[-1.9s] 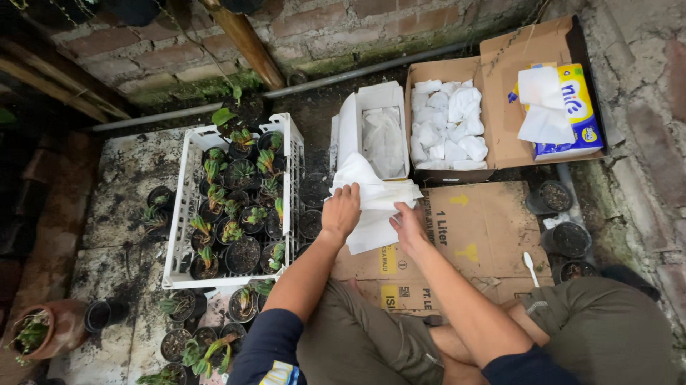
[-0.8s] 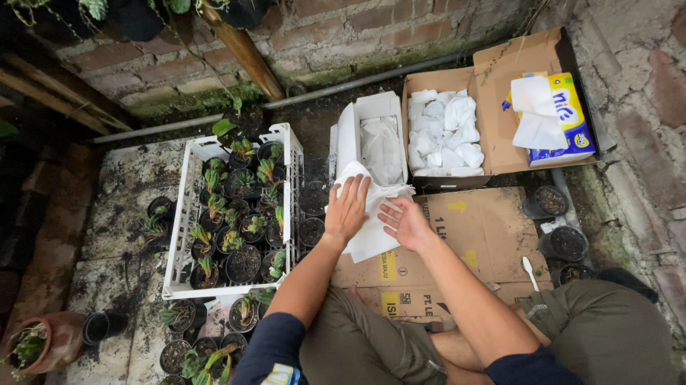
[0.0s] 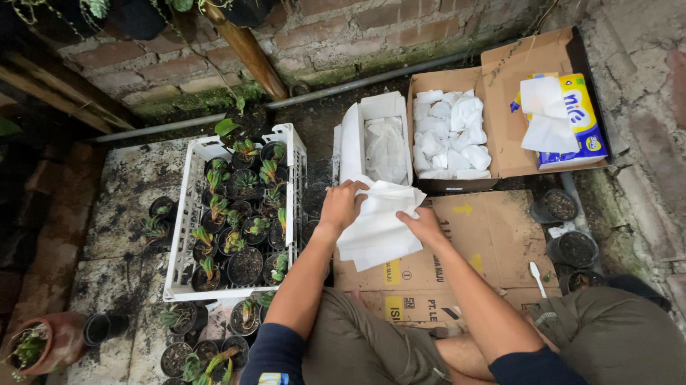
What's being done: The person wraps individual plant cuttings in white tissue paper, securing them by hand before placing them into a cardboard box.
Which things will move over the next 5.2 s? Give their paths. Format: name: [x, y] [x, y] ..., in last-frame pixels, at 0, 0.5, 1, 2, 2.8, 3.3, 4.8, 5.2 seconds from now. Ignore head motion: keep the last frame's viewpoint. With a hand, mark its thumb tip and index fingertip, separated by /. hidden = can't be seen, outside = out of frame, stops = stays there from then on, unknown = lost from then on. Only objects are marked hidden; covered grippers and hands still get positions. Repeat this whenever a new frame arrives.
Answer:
small green succulent cutting: [208, 268] [208, 268] [208, 268] [208, 268] [208, 268] [208, 268] [184, 263] [155, 270]
dark brush with red-tipped handle: hidden hidden hidden hidden hidden hidden [433, 296] [448, 277]
left hand: [365, 197]/[366, 191] [363, 206]/[360, 177] [358, 211]/[359, 194] [354, 216]/[352, 192] [356, 276]/[353, 267] [425, 381]/[414, 368] [194, 265]/[183, 258] [165, 267]/[136, 269]
right hand: [392, 213]/[405, 214] [398, 223]/[427, 193] [429, 222]/[428, 205] [412, 227]/[401, 221] [536, 270]/[536, 276] [472, 300]/[463, 289] [447, 308]/[448, 300] [453, 287]/[454, 286]

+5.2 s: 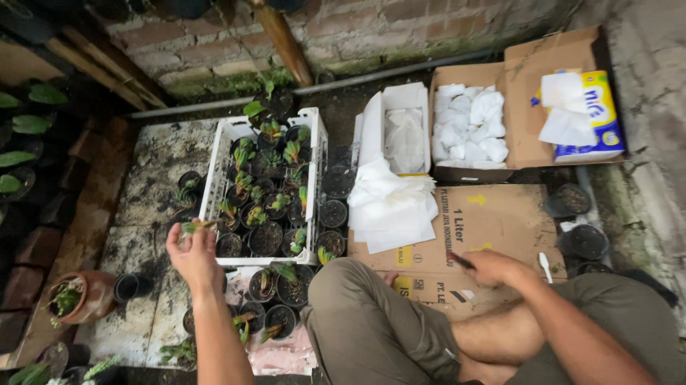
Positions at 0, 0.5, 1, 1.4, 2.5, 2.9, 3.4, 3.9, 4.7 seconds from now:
small green succulent cutting: [194, 227] [431, 217] [489, 237] [487, 239] [461, 213] [484, 220] [521, 247] [513, 240] [511, 237]
dark brush with red-tipped handle: [462, 261] [577, 235] [568, 245] [603, 233] [536, 237] [561, 236] [582, 241] [570, 247] [574, 260]
left hand: [201, 226]/[175, 226] [438, 229]/[424, 203] [502, 244]/[480, 217] [498, 245]/[477, 219] [477, 227]/[478, 221] [494, 242]/[486, 235] [517, 268]/[516, 258] [511, 260]/[508, 252] [509, 256]/[507, 246]
right hand: [466, 270]/[467, 270] [556, 244]/[569, 242] [551, 253]/[553, 246] [581, 240]/[582, 233] [528, 230]/[508, 248] [546, 237]/[546, 233] [571, 249]/[567, 243] [567, 251]/[563, 250] [561, 267]/[556, 254]

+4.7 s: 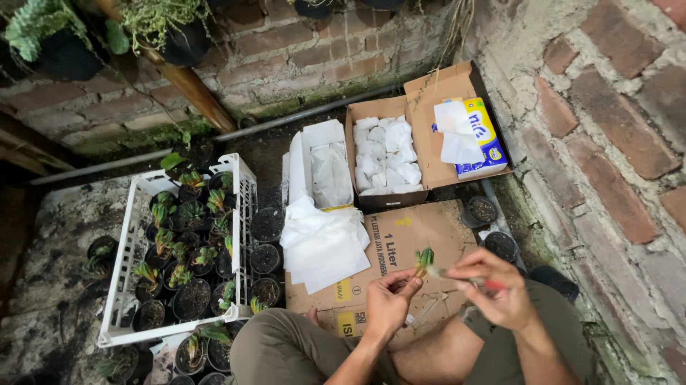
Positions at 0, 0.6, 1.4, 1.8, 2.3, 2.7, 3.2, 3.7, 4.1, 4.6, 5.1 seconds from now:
small green succulent cutting: [423, 260] [405, 244] [379, 236] [392, 241] [387, 238] [387, 236] [392, 235] [389, 238] [381, 240] [388, 236] [395, 238]
dark brush with red-tipped handle: [467, 278] [466, 237] [435, 271] [438, 266] [417, 292] [446, 272] [454, 252] [439, 248] [414, 268] [418, 267] [429, 245]
left hand: [422, 280]/[420, 270] [401, 259]/[394, 245] [373, 252]/[368, 246] [383, 254]/[380, 249] [381, 253]/[375, 245] [384, 252]/[375, 245] [386, 253]/[383, 247] [378, 251]/[367, 245] [372, 250]/[364, 250] [376, 253]/[366, 254] [384, 258]/[373, 257]
right hand: [459, 286]/[451, 275] [450, 245]/[448, 236] [437, 263]/[423, 267] [433, 264]/[423, 260] [414, 284]/[402, 285] [456, 303]/[419, 257] [440, 245]/[439, 237] [413, 258]/[412, 248] [406, 298]/[399, 262] [433, 254]/[414, 255] [412, 254]/[407, 246]

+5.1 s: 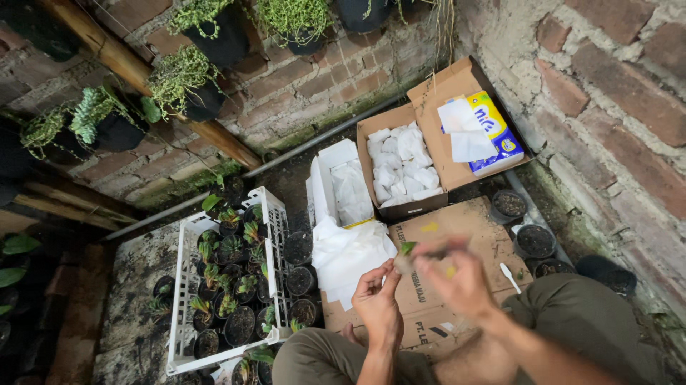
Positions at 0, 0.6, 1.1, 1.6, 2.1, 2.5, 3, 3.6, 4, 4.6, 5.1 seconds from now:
small green succulent cutting: [406, 249] [420, 257] [395, 257] [306, 254] [280, 263] [282, 261] stops
dark brush with red-tipped handle: [434, 252] [470, 217] [467, 227] [468, 237] [470, 247] stops
left hand: [398, 270]/[387, 271] [408, 270]/[401, 275] [376, 266]/[368, 263] [291, 274]/[283, 271] [265, 287]/[257, 285] [268, 284]/[261, 282] [271, 281]/[264, 280] stops
right hand: [420, 264]/[414, 256] [458, 229]/[456, 218] [475, 253]/[473, 217] [468, 235]/[462, 233] [387, 288]/[378, 281] [386, 268]/[390, 265] [375, 282]/[383, 273] [379, 281]/[376, 281] [381, 289]/[379, 285] [402, 256]/[401, 254] [391, 246]/[387, 260]

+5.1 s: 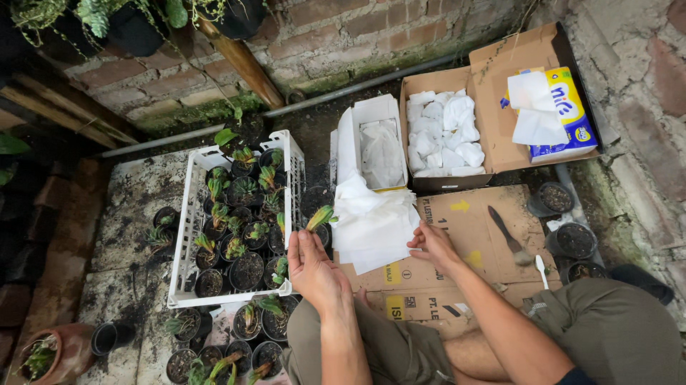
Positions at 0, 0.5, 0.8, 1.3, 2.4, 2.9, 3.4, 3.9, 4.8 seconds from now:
small green succulent cutting: [320, 218] [320, 218] [320, 219] [319, 217] [321, 216] [318, 217] [317, 217] [323, 217] [357, 217]
single white tissue sheet: hidden hidden hidden hidden hidden [355, 208] [378, 199] [448, 277] [447, 275]
left hand: [302, 235]/[294, 235] [303, 235]/[295, 234] [303, 234]/[294, 235] [302, 234]/[294, 235] [304, 234]/[295, 234] [302, 234]/[293, 234] [301, 235]/[293, 235] [306, 234]/[297, 234] [339, 229]/[327, 225]
right hand: [422, 221]/[413, 234] [413, 224]/[409, 235] [403, 230]/[405, 235] [392, 243]/[394, 232] [357, 222]/[358, 202] [355, 193]/[356, 191] [394, 194]/[393, 190] [437, 270]/[436, 271] [437, 234]/[437, 233]

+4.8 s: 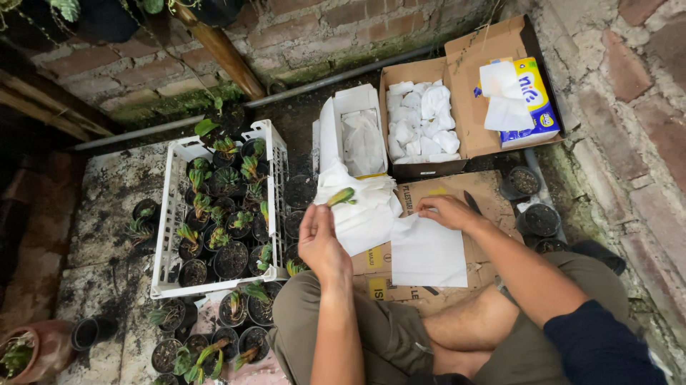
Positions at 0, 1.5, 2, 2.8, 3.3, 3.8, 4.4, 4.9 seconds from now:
small green succulent cutting: [341, 197] [466, 222] [446, 275] [458, 260] [440, 262] hidden hidden hidden
single white tissue sheet: [428, 252] [442, 252] [441, 251] [440, 238] stops
left hand: [324, 209]/[312, 205] [470, 282]/[454, 257] [404, 251]/[406, 244] [438, 254]/[441, 233] [427, 253]/[429, 252] [429, 264]/[430, 262] [426, 266]/[427, 263] [431, 274]/[432, 268]
right hand: [418, 214]/[418, 214] [468, 231]/[470, 220] [453, 281]/[449, 269] [466, 263]/[461, 252] [446, 269]/[446, 259] [445, 263]/[440, 263] [435, 268]/[439, 272] [438, 269]/[440, 268]

